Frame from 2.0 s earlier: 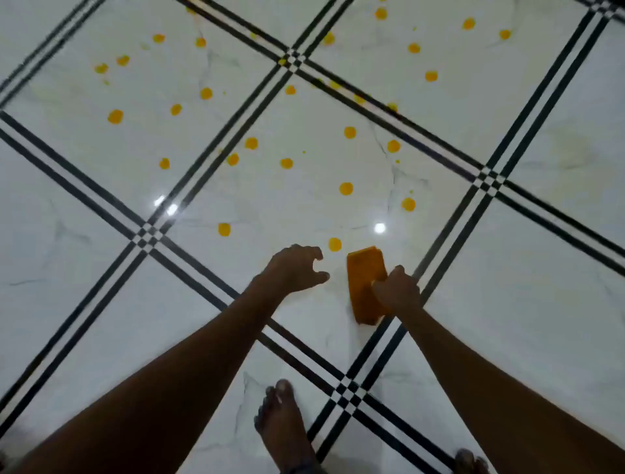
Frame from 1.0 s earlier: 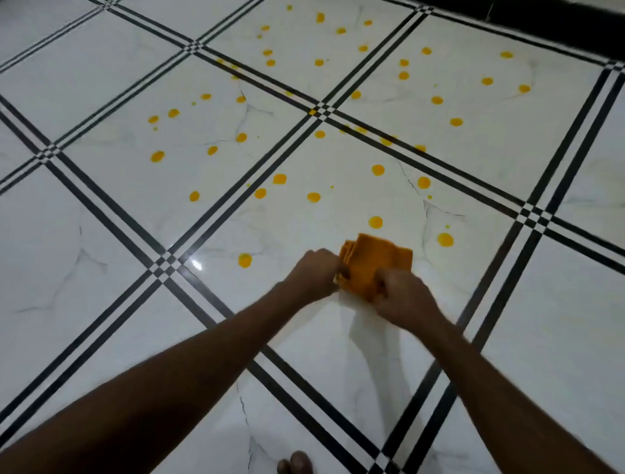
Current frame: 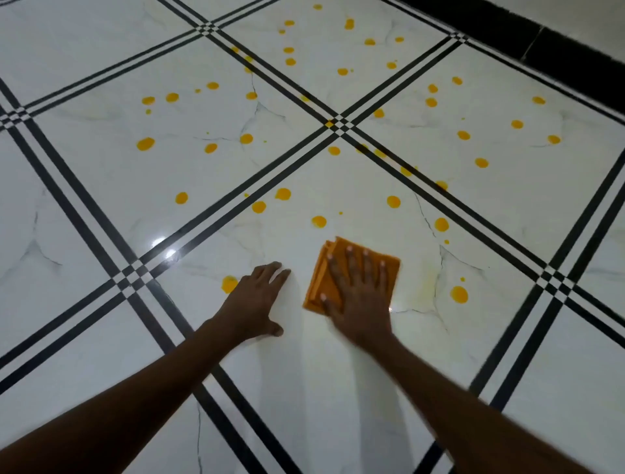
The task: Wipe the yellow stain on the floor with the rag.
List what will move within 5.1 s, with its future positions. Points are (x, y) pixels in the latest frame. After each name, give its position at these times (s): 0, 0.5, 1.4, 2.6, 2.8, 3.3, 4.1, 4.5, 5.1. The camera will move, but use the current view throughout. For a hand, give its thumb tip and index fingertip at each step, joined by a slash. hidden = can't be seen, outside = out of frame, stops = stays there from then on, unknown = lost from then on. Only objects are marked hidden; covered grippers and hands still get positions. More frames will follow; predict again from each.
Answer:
orange rag: (352, 280) (336, 229) (296, 194) (248, 232) (259, 275) (346, 209) (370, 156) (395, 163) (421, 228)
left hand: (284, 331)/(285, 266) (228, 266)/(219, 232) (198, 277)/(184, 226) (178, 295)/(178, 231) (194, 240)/(195, 224) (283, 248)/(260, 194) (284, 246)/(263, 185) (285, 247)/(264, 187) (331, 264)/(326, 195)
right hand: (326, 291)/(338, 254) (315, 238)/(331, 213) (277, 200)/(288, 178) (225, 251)/(228, 219) (241, 298)/(234, 259) (328, 225)/(326, 195) (350, 156)/(362, 138) (372, 164)/(386, 148) (394, 233)/(408, 209)

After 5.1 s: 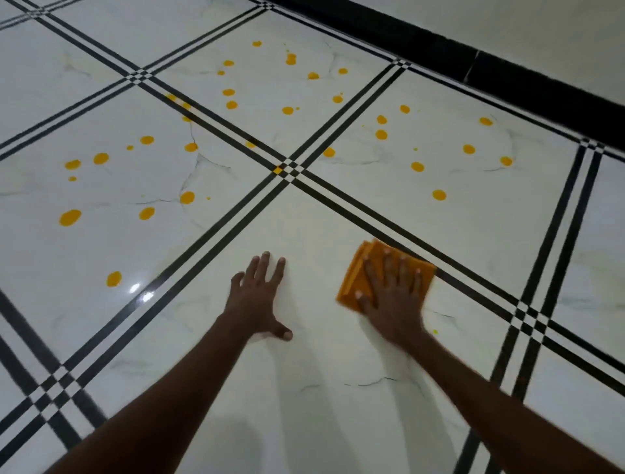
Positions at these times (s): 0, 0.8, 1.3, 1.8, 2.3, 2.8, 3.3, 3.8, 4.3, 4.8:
orange rag: (387, 280) (458, 281) (440, 284) (463, 290) (441, 255) (402, 254) (419, 242) (423, 230) (388, 212) (385, 189)
left hand: (293, 336)/(279, 256) (285, 341)/(279, 257) (284, 342)/(279, 258) (304, 340)/(292, 259) (309, 344)/(303, 262) (294, 347)/(270, 274) (285, 326)/(270, 272) (312, 269)/(302, 222) (317, 229)/(332, 178) (321, 220)/(322, 170)
right hand: (359, 289)/(371, 258) (436, 277)/(449, 259) (415, 286)/(432, 262) (436, 287)/(455, 266) (418, 254)/(433, 238) (376, 263)/(388, 238) (392, 244)/(404, 226) (396, 235)/(408, 217) (365, 229)/(371, 199) (360, 197)/(371, 174)

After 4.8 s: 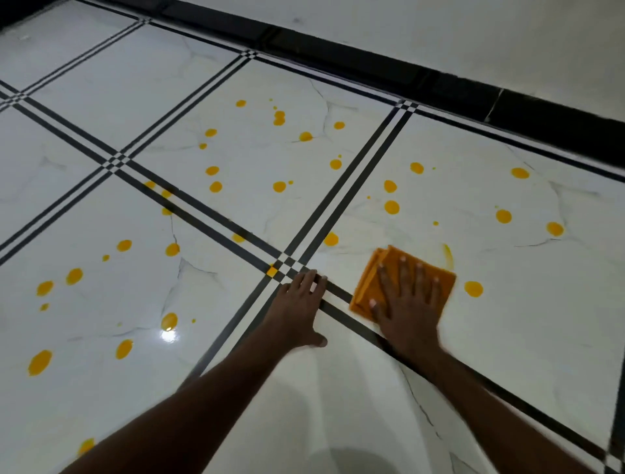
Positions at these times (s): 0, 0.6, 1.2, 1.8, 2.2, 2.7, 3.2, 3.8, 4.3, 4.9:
orange rag: (402, 287) (373, 311) (479, 312) (468, 294) (440, 264) (516, 277) (520, 261) (517, 232) (512, 230) (516, 191)
left hand: (327, 339)/(323, 271) (327, 339)/(323, 270) (343, 310)/(329, 273) (370, 298)/(367, 265) (385, 304)/(385, 251) (423, 306)/(429, 232) (422, 300)/(431, 226) stops
right hand: (372, 300)/(383, 266) (372, 289)/(380, 264) (480, 281)/(490, 288) (444, 306)/(454, 274) (416, 273)/(436, 244) (495, 279)/(520, 257) (492, 264)/(517, 242) (489, 235)/(507, 215) (489, 230)/(506, 214) (490, 189)/(512, 178)

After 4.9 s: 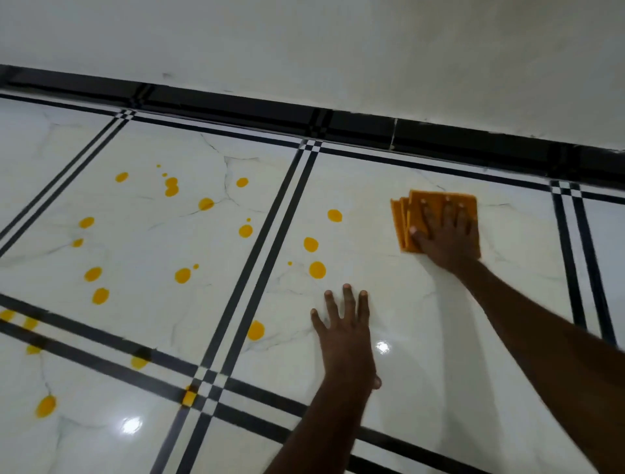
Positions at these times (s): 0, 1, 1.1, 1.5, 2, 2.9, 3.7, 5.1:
orange rag: (436, 223) (376, 229) (331, 238) (373, 235) (313, 256) (276, 358) (272, 403) (235, 430)
left hand: (375, 378)/(359, 289) (328, 416)/(302, 325) (329, 414)/(304, 324) (317, 392)/(297, 328) (268, 454)/(232, 373) outside/(142, 440) outside/(150, 415) outside/(142, 449)
right hand: (411, 228)/(430, 207) (347, 242)/(361, 217) (310, 254)/(323, 230) (343, 249)/(360, 221) (288, 272)/(300, 241) (254, 385)/(253, 338) (255, 437)/(248, 381) (215, 473)/(207, 411)

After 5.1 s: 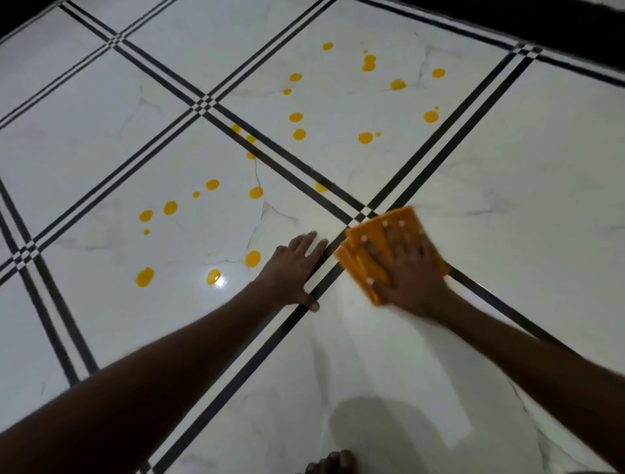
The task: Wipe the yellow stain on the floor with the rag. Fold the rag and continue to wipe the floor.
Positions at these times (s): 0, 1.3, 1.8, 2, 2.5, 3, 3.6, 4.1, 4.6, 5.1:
orange rag: (391, 254) (333, 97) (372, 99) outside (440, 124) (357, 107) (164, 239) (215, 290) (213, 255) (236, 238)
left hand: (319, 308)/(322, 237) (350, 32)/(344, 47) (282, 50)/(281, 65) (328, 98)/(314, 59) (428, 59)/(384, 71) (298, 84)/(296, 72) (110, 239)/(117, 229) (133, 339)/(139, 323) (157, 347)/(110, 310) (143, 361)/(108, 311)
right hand: (368, 274)/(371, 234) (406, 37)/(395, 93) (477, 10)/outside outside (505, 28)/(482, 67) (402, 29)/(405, 5) (184, 196)/(176, 190) (196, 318)/(187, 290) (194, 283)/(196, 246) (212, 269)/(221, 230)

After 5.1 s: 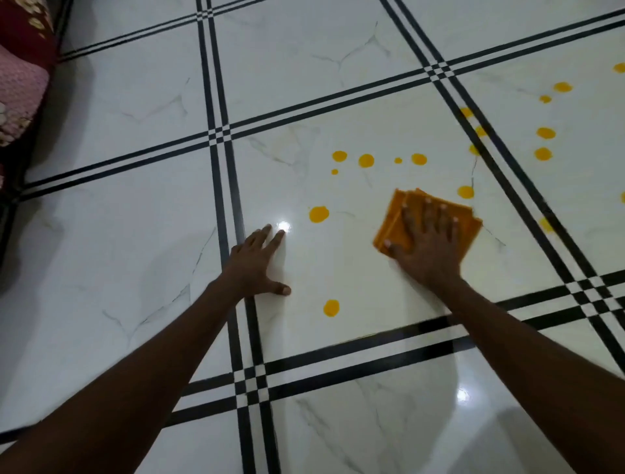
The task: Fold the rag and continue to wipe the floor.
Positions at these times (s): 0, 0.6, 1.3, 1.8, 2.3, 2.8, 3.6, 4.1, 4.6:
orange rag: (428, 228) (418, 251) (315, 241) (319, 234) (354, 196) (323, 190) (377, 115) (353, 127) (429, 133)
left hand: (290, 290)/(279, 227) (276, 291)/(270, 228) (261, 260)/(256, 194) (264, 257)/(255, 191) (283, 218)/(275, 155) (283, 218)/(274, 153) (284, 217)/(275, 151) (284, 216)/(274, 151) (304, 201)/(286, 142)
right hand: (390, 244)/(411, 210) (374, 261)/(401, 228) (286, 262)/(291, 224) (286, 258)/(295, 216) (320, 210)/(339, 177) (308, 220)/(299, 183) (351, 128)/(356, 106) (330, 140)/(334, 118) (401, 141)/(411, 120)

